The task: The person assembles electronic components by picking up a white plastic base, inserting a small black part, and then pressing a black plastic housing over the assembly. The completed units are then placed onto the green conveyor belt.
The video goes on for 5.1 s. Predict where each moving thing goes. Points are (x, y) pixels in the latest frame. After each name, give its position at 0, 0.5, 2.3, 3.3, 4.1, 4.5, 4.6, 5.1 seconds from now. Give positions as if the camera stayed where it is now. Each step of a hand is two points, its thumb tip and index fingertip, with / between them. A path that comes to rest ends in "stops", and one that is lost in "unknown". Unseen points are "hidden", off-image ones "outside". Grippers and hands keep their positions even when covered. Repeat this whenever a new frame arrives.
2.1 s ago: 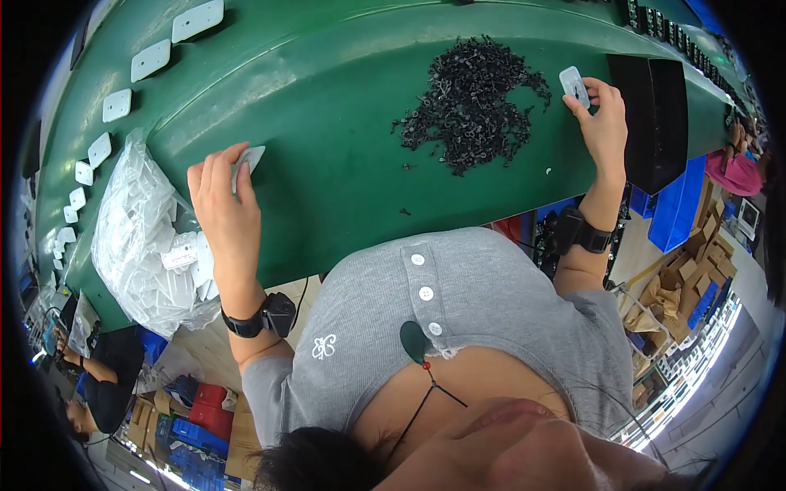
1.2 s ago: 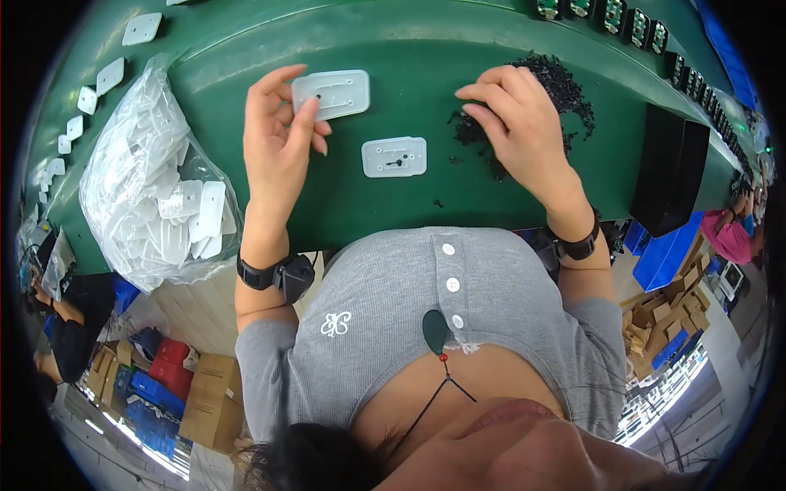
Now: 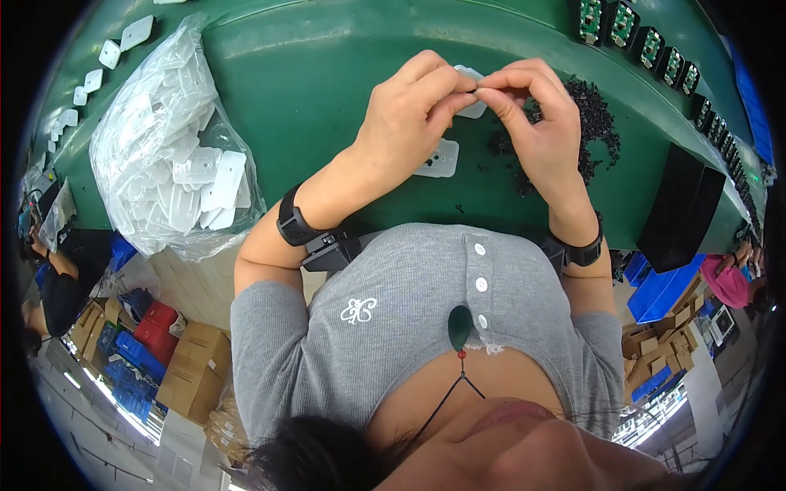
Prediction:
white plastic base: (469, 93) (468, 84) (432, 50) hidden outside (659, 2) outside outside
black housing with circuit board: (591, 21) (591, 21) (534, 35) (439, 57) outside (647, 4) outside outside
small black plastic part: (475, 90) (466, 91) (438, 47) hidden hidden hidden hidden hidden
left hand: (464, 91)/(471, 85) (459, 99)/(457, 90) (426, 78)/(424, 29) (405, 89)/(425, 46) (447, 77)/(435, 43) (254, 149)/(236, 143) (251, 173)/(223, 157) (388, 158)/(388, 112)
right hand: (486, 92)/(490, 82) (478, 98)/(487, 94) (545, 50)/(553, 16) (464, 72)/(441, 43) unknown

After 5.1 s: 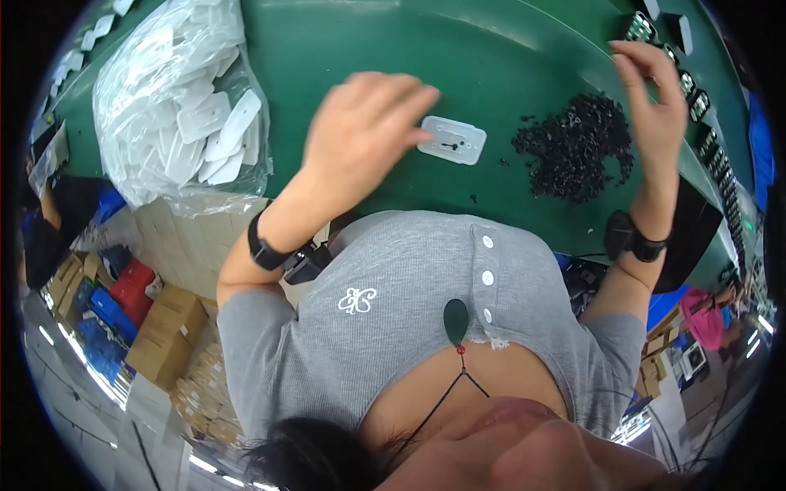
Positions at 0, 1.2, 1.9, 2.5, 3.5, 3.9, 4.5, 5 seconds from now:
white plastic base: (451, 140) (502, 109) (508, 79) (499, 79) (449, 59) (452, 54) (462, 41) (449, 47)
black housing with circuit board: (637, 31) (637, 31) (637, 31) (637, 31) (637, 31) (637, 31) (587, 48) (502, 36)
small black plastic part: (451, 146) (510, 92) (501, 81) (494, 82) (424, 56) (424, 56) (458, 41) hidden
left hand: (413, 135)/(425, 89) (499, 94)/(509, 81) (481, 83)/(487, 74) (483, 80)/(478, 83) (429, 32)/(420, 18) (447, 90)/(425, 24) (433, 65)/(458, 12) (427, 57)/(454, 11)
right hand: (620, 60)/(621, 47) (522, 98)/(523, 81) (514, 92)/(523, 87) (514, 86)/(539, 60) (677, 32)/(683, 39) (633, 4)/(652, 15) (581, 58)/(600, 26) (523, 59)/(523, 20)

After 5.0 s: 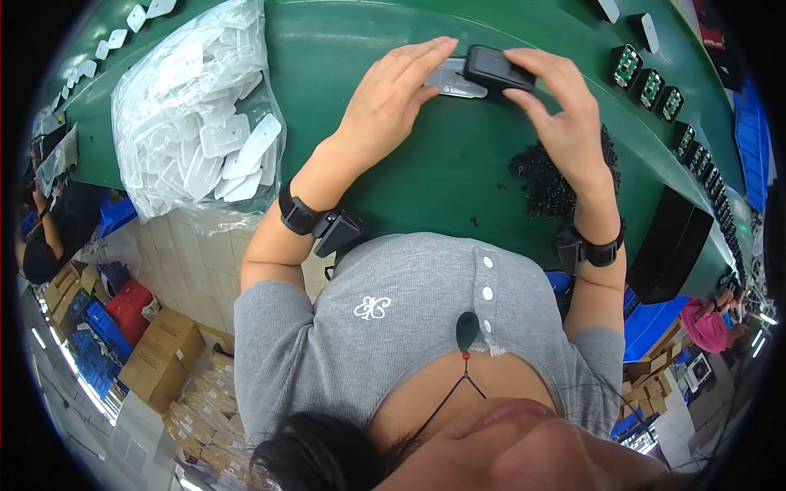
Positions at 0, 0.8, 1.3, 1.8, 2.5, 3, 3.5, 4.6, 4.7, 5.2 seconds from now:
white plastic base: (456, 80) (472, 78) (482, 78) (656, 36) (668, 57) (658, 45) stops
white plastic base: hidden hidden hidden hidden hidden (265, 129) (304, 106) (457, 98) (457, 99) (468, 94)
black housing with circuit board: (499, 70) (447, 75) (483, 53) (645, 14) (655, 55) (645, 42) stops
small black plastic part: hidden hidden hidden hidden (439, 94) (439, 94) hidden (463, 100) (462, 101) (466, 92)
left hand: (432, 90)/(457, 48) (427, 99)/(446, 66) (471, 78)/(472, 63) (439, 111)/(455, 94) (273, 138)/(266, 131) (270, 142)/(256, 117) (303, 111)/(299, 86) (459, 105)/(452, 97) (457, 106)/(453, 96) (448, 98)/(450, 90)
right hand: (517, 90)/(516, 54) (484, 91)/(463, 60) (503, 74)/(507, 46) (660, 43)/(664, 29) (679, 58)/(678, 53) (582, 46)/(578, 32) (452, 90)/(459, 81) (474, 107)/(470, 94) (474, 108)/(470, 97) (477, 101)/(483, 102)

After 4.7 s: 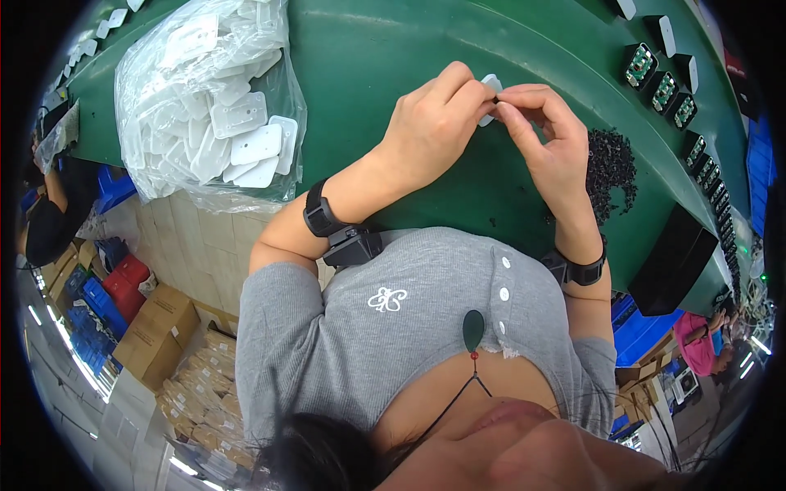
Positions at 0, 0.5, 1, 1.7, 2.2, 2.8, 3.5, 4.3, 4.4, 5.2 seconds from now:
white plastic base: (490, 97) (508, 93) (506, 87) (537, 98) (486, 92) (496, 96) hidden hidden hidden (700, 101)
black housing with circuit board: (639, 65) (639, 65) (639, 65) (639, 65) (629, 63) (581, 125) (479, 98) (480, 94) (478, 94) (697, 73)
left hand: (489, 103)/(486, 93) (479, 93)/(481, 85) (489, 93)/(479, 88) (464, 74)/(475, 72) (474, 81)/(455, 47) (456, 103)/(486, 66) (426, 92)/(471, 69) (440, 96)/(479, 67) (449, 104)/(480, 66) (279, 132)/(290, 99)
right hand: (506, 107)/(503, 95) (509, 100)/(514, 102) (498, 101)/(504, 101) (511, 98)/(532, 87) (610, 35)/(631, 34) (579, 127)/(589, 87) (498, 110)/(500, 72) (501, 107)/(500, 77) (502, 106)/(500, 74) (700, 96)/(711, 77)

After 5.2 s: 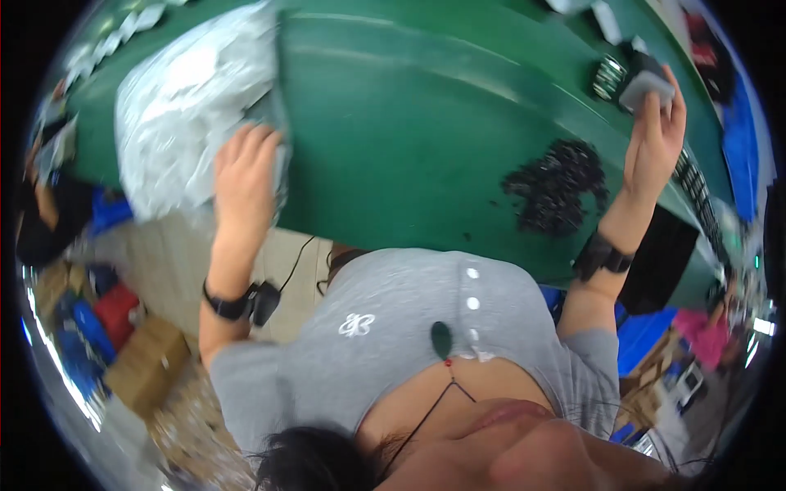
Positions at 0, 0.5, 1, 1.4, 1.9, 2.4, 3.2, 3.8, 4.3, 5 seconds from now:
white plastic base: (646, 92) (661, 81) (666, 96) (657, 93) stops
white plastic base: hidden (237, 143) (237, 133) (281, 116) (417, 123) (485, 131) (486, 129) (485, 137) (448, 103) (474, 104)
black housing with circuit board: (643, 68) (652, 84) (656, 93) (653, 90) (648, 85) (642, 79) stops
black housing with circuit board: (608, 79) (608, 79) (608, 79) (608, 79) (608, 79) (608, 79) (608, 79) (608, 79) (590, 73) (557, 99)
small black plastic part: hidden hidden hidden hidden hidden (481, 142) (475, 134) (454, 112) (438, 97) (470, 106)
left hand: (267, 162)/(276, 132) (227, 183)/(240, 154) (224, 182)/(244, 150) (269, 141)/(271, 122) (399, 121)/(406, 104) (469, 145)/(482, 132) (465, 141)/(471, 135) (466, 138)/(464, 139) (435, 77)/(436, 77) (446, 121)/(470, 81)
right hand: (651, 90)/(663, 69) (663, 74)/(662, 72) (669, 84)/(673, 84) (533, 180)/(542, 155) (491, 206)/(496, 196) (490, 146)/(489, 133) (486, 144)/(493, 141) (477, 148)/(495, 130) (570, 71)/(593, 65) (562, 111)/(574, 83)

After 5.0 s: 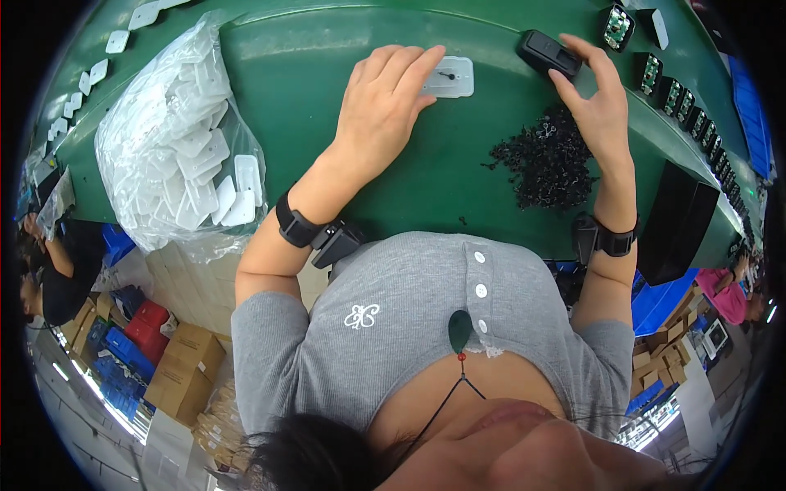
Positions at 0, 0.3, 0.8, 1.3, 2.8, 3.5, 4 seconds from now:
white plastic base: (446, 77) (429, 97) hidden hidden (684, 62) (685, 71) (685, 71)
white plastic base: hidden hidden hidden hidden (279, 136) (410, 107) (436, 113)
black housing with circuit board: (549, 56) (457, 74) (442, 80) (434, 82) hidden hidden (670, 58)
left hand: (425, 96)/(442, 49) (397, 88)/(429, 55) (392, 98)/(434, 69) (403, 107)/(427, 66) (275, 143)/(269, 126) (401, 120)/(406, 87) (425, 116)/(431, 108)
right hand: (558, 69)/(568, 36) (485, 87)/(476, 50) (470, 96)/(450, 64) (467, 94)/(445, 61) (684, 47)/(689, 55) (507, 171)/(512, 155) (493, 146)/(496, 141)

